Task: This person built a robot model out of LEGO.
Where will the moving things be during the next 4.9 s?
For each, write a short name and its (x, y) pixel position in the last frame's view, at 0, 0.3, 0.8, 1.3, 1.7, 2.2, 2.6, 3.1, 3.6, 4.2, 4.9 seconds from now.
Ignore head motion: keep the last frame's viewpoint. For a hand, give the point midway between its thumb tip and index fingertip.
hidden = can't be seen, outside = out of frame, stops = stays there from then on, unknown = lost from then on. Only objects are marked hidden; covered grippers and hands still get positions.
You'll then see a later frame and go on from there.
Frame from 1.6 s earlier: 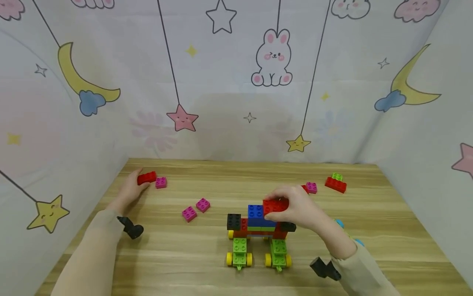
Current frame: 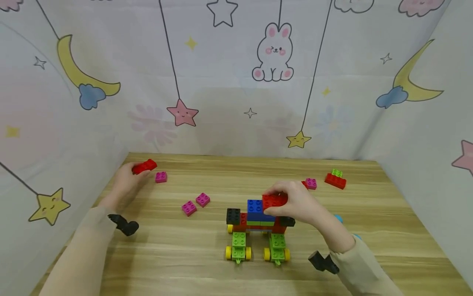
red 2x4 brick: (145, 167) (153, 162) (184, 161) (216, 175) (235, 193) (246, 202) stops
left hand: (144, 166) (152, 162) (181, 161) (214, 176) (232, 192) (244, 202) (246, 202) (247, 201) (246, 201) (249, 201) (250, 201)

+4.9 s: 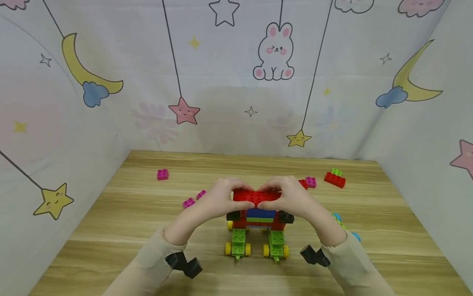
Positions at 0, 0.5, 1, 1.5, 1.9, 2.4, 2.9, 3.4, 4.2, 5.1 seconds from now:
right hand: (253, 198) (253, 198) (253, 198) (256, 193) (282, 176) (317, 161) (331, 166) (335, 172) (334, 179) (335, 184)

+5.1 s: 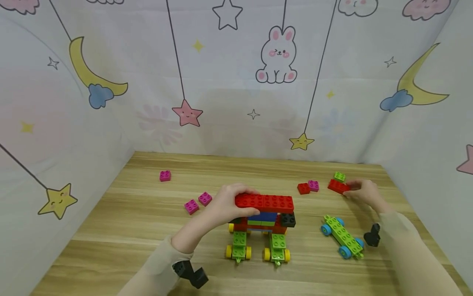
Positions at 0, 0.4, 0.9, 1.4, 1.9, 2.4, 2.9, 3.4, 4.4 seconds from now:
red 2x4 brick: (338, 187) (338, 187) (338, 187) (337, 188) (338, 189) (328, 175) (305, 171) (281, 179) (263, 195)
left hand: (256, 202) (256, 202) (256, 202) (256, 202) (256, 202) (256, 201) (256, 201) (256, 201) (252, 191)
right hand: (339, 188) (336, 188) (335, 190) (334, 189) (335, 189) (325, 175) (303, 170) (281, 178) (263, 193)

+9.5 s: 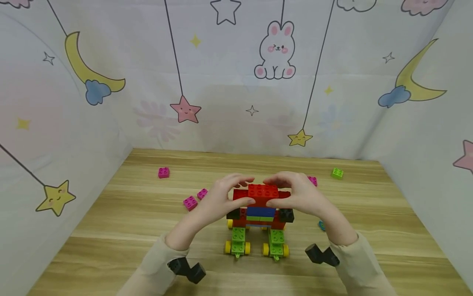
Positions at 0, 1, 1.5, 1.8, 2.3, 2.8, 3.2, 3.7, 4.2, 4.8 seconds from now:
pink 2x2 brick: (190, 203) (190, 203) (190, 203) (190, 203) (190, 203) (191, 203) (190, 202) (187, 197) (195, 187) (210, 179)
left hand: (250, 189) (208, 178) (196, 187) (193, 192) (192, 200) (191, 202) (191, 201) (188, 195) (197, 185) (214, 178)
right hand: (261, 190) (254, 191) (254, 191) (254, 191) (254, 191) (254, 191) (254, 191) (254, 191) (253, 190) (247, 191)

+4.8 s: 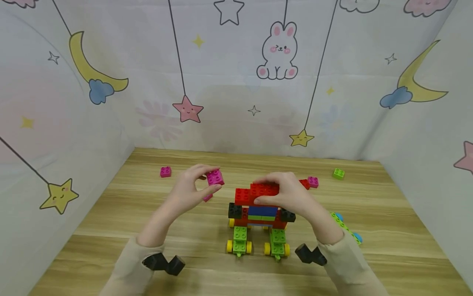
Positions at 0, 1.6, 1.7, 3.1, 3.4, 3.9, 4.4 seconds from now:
pink 2x2 brick: (214, 178) (234, 191) stops
left hand: (217, 177) (235, 190) stops

